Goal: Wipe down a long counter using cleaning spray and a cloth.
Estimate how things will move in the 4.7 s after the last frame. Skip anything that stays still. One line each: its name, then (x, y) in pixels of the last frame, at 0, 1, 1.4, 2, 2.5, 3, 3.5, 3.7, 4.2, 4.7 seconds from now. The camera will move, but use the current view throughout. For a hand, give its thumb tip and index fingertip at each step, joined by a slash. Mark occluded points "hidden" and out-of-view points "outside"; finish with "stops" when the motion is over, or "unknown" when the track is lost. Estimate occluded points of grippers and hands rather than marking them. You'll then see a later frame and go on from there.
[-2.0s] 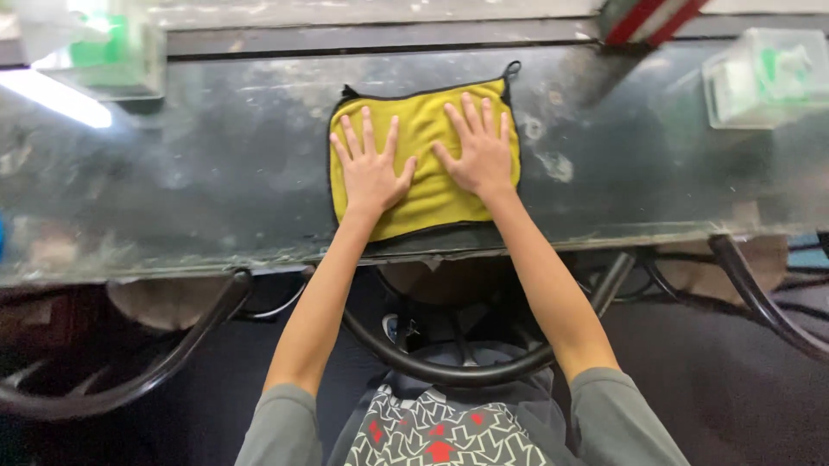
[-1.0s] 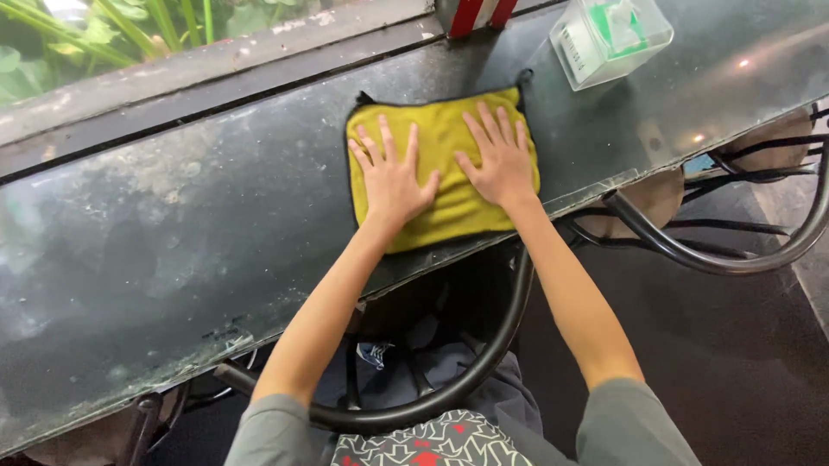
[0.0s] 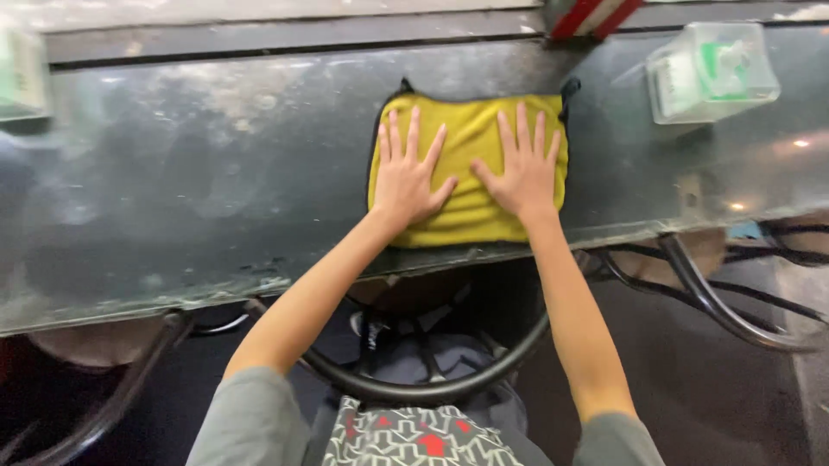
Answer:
yellow cloth with black trim: (468, 170) (338, 198) (249, 190) (235, 209) (280, 210) (332, 202) (406, 195) (444, 168) (497, 158) (534, 144)
left hand: (454, 181)/(444, 127) (321, 199)/(293, 156) (227, 193)/(192, 159) (213, 211)/(175, 176) (264, 212)/(227, 170) (322, 203)/(292, 157) (394, 198)/(369, 148) (429, 178)/(407, 127) (482, 167)/(469, 116) (528, 146)/(519, 95)
right hand: (469, 164)/(498, 114) (331, 203)/(350, 135) (243, 187)/(251, 126) (234, 206)/(233, 151) (280, 203)/(284, 152) (339, 199)/(343, 149) (414, 192)/(422, 146) (453, 164)/(465, 121) (512, 156)/(528, 117) (553, 133)/(574, 100)

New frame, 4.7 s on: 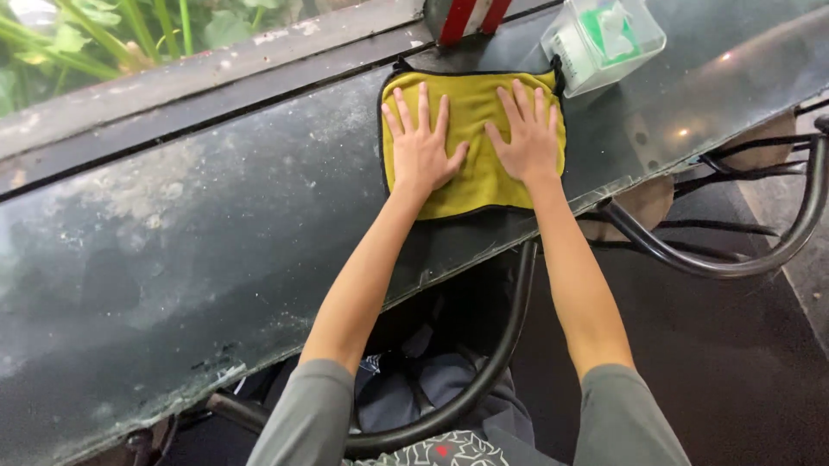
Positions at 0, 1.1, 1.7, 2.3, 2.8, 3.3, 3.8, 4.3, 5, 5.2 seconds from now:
yellow cloth with black trim: (473, 144) (419, 205) (327, 230) (226, 240) (152, 294) (111, 303) (185, 273) (279, 251) (366, 251) (365, 195)
left hand: (466, 147)/(445, 99) (405, 212)/(380, 162) (311, 245)/(276, 203) (210, 259)/(160, 223) (124, 307)/(64, 275) (93, 312)/(23, 293) (171, 288)/(122, 258) (264, 259)/(232, 222) (349, 248)/(327, 206) (350, 201)/(330, 161)
right hand: (488, 129)/(501, 92) (424, 203)/(434, 150) (333, 242)/(333, 184) (228, 245)/(222, 186) (143, 299)/(131, 237) (97, 315)/(70, 261) (179, 272)/(167, 219) (282, 246)/(278, 199) (367, 241)/(369, 195) (374, 187)/(380, 143)

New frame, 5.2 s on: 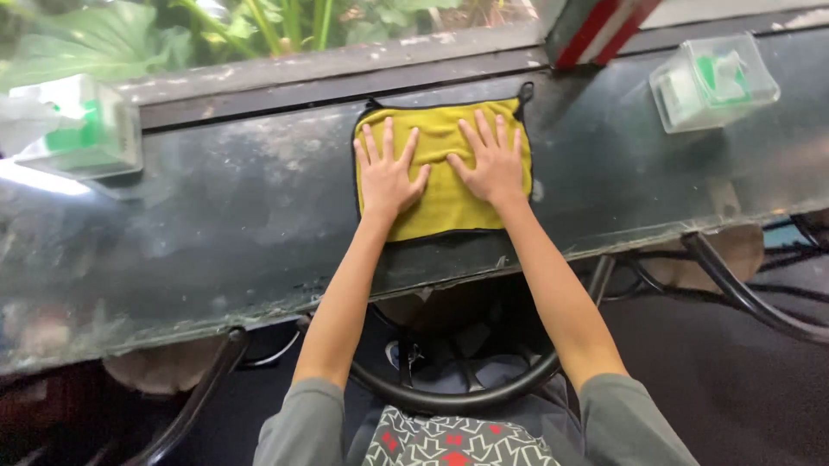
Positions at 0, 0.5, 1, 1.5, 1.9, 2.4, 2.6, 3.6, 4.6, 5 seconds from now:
yellow cloth with black trim: (442, 170) (493, 158) (542, 154) (553, 152) (497, 150) (429, 209) (412, 199) (273, 243) (240, 231) (261, 241)
left hand: (428, 173)/(418, 135) (484, 162)/(479, 122) (538, 153)/(531, 111) (543, 150)/(540, 109) (484, 157)/(476, 114) (416, 216)/(392, 174) (396, 203)/(371, 163) (324, 242)/(306, 208) (301, 221)/(281, 186) (309, 246)/(299, 208)
right hand: (450, 163)/(462, 126) (504, 147)/(519, 114) (556, 146)/(572, 114) (565, 135)/(584, 103) (507, 137)/(520, 103) (431, 201)/(438, 155) (413, 193)/(421, 149) (452, 233)/(457, 209) (450, 219)/(464, 179) (454, 224)/(467, 186)

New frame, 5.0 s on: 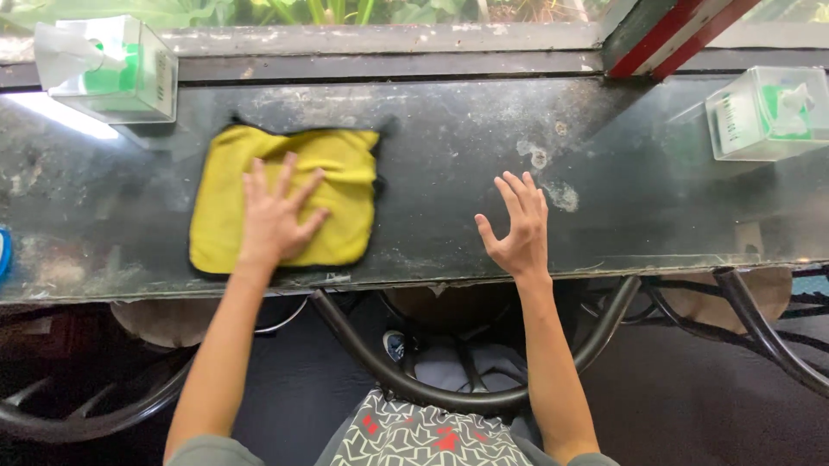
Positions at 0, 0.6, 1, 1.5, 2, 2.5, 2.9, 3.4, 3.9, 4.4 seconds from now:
yellow cloth with black trim: (285, 199) (326, 208) (279, 167) (277, 176) (348, 207) (341, 184) (354, 192) (353, 200) (340, 192) (368, 191)
left hand: (330, 213)/(327, 175) (369, 227)/(367, 187) (337, 165)/(323, 132) (328, 182)/(318, 148) (399, 224)/(395, 187) (390, 189)/(380, 154) (403, 197)/(389, 162) (398, 195)/(383, 162) (385, 193)/(371, 158) (412, 204)/(409, 167)
right hand: (476, 217)/(495, 181) (480, 214)/(498, 180) (478, 217)/(492, 185) (484, 214)/(498, 188) (476, 226)/(487, 200) (474, 234)/(482, 208) (476, 228)/(480, 206) (495, 211)/(503, 192) (506, 213)/(511, 195) (505, 214)/(509, 197)

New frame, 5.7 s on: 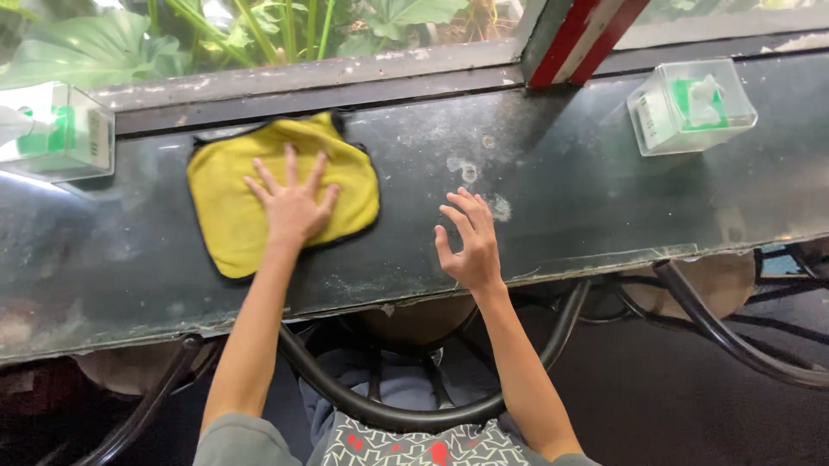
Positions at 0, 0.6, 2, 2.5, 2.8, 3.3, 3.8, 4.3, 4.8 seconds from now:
yellow cloth with black trim: (284, 193) (233, 198) (220, 235) (296, 256) (230, 212) (272, 239) (312, 235) (250, 225) (310, 243)
left hand: (335, 193)/(324, 161) (289, 188)/(272, 159) (275, 237)/(262, 202) (333, 275)/(330, 233) (288, 209)/(271, 178) (317, 246)/(307, 207) (360, 238)/(351, 204) (291, 215)/(275, 182) (353, 256)/(344, 209)
right hand: (438, 228)/(440, 210) (444, 227)/(446, 208) (411, 254)/(415, 216) (415, 255)/(419, 218) (405, 261)/(405, 225) (414, 255)/(415, 222) (413, 255)/(414, 222) (413, 255)/(415, 222) (405, 253)/(406, 221)

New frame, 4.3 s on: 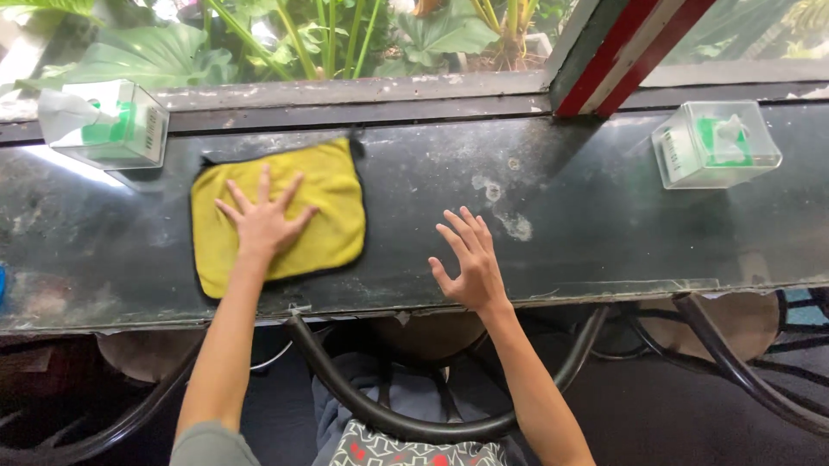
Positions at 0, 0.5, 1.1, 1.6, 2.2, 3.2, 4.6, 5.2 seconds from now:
yellow cloth with black trim: (278, 216) (332, 238) (323, 211) (276, 196) (258, 218) (294, 181) (260, 195) (241, 205)
left hand: (318, 210)/(306, 178) (372, 255)/(368, 209) (368, 219)/(356, 179) (319, 187)/(299, 157) (300, 217)/(287, 183) (340, 176)/(325, 145) (308, 188)/(285, 155) (286, 202)/(262, 169)

